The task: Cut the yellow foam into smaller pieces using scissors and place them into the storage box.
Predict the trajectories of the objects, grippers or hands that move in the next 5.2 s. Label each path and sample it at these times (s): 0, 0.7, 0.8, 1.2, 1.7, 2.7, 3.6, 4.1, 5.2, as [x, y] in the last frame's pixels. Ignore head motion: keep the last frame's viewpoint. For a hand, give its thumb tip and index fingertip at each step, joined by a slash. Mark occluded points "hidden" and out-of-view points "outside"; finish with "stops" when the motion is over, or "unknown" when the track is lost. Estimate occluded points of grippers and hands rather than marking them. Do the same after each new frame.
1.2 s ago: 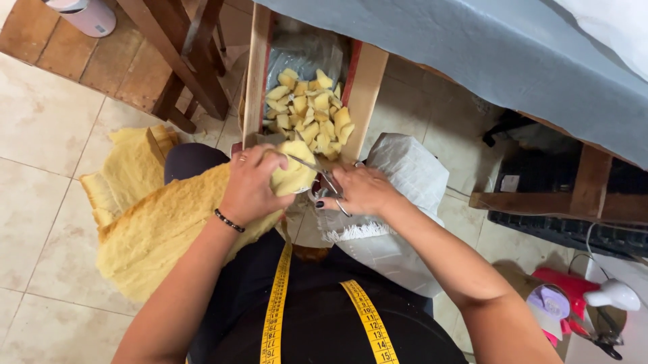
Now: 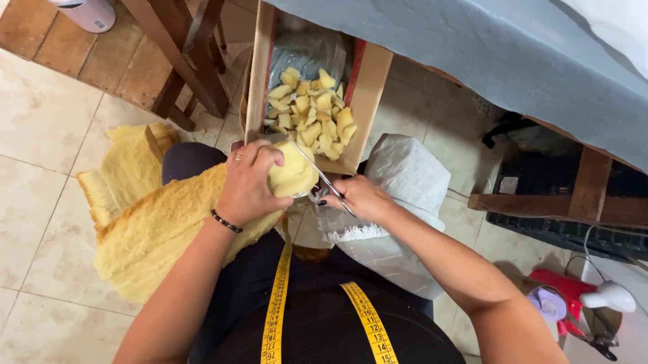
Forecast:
long yellow foam sheet: [186, 224] [200, 223] [199, 223] [205, 227] [206, 224] [190, 220] [187, 229] [191, 215] [195, 215]
metal scissors: [323, 178] [341, 169] [344, 169] [329, 175] [337, 165] [348, 150] [337, 175] [340, 164] [358, 167]
left hand: [293, 199]/[279, 164] [278, 160]/[270, 129] [275, 165]/[271, 137] [281, 178]/[272, 135] [285, 166]/[273, 127] [296, 187]/[301, 157] [309, 175]/[303, 142] [315, 181]/[319, 157] [315, 188]/[308, 146]
right hand: [323, 203]/[339, 203] [343, 197]/[356, 199] [350, 198]/[361, 195] [333, 207]/[350, 175] [341, 192]/[357, 188] [325, 170]/[328, 180] [327, 196]/[340, 214] [335, 179]/[344, 196] [355, 192]/[359, 193]

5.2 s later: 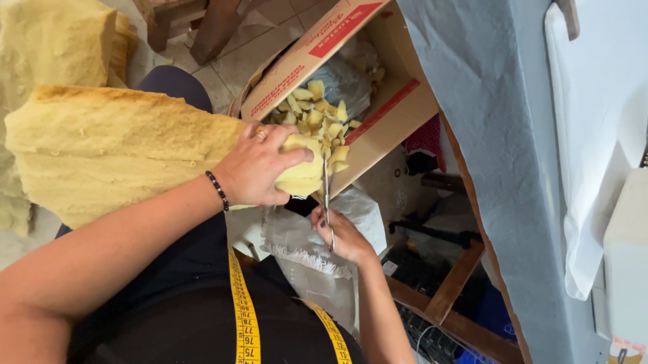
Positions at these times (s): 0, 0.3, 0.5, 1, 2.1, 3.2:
long yellow foam sheet: [147, 150] [149, 148] [147, 149] [149, 151] [157, 155] [159, 159]
metal scissors: [326, 197] [320, 199] [318, 194] [316, 188] [329, 199] [317, 193]
left hand: [285, 195]/[305, 157] [283, 205]/[301, 172] [283, 201]/[297, 163] [282, 208]/[298, 175] [291, 175]/[294, 143] [293, 180]/[292, 152]
right hand: [316, 217]/[310, 219] [305, 220]/[318, 212] [301, 211]/[312, 220] [302, 209]/[307, 217] [320, 225]/[328, 214] [306, 220]/[316, 222]

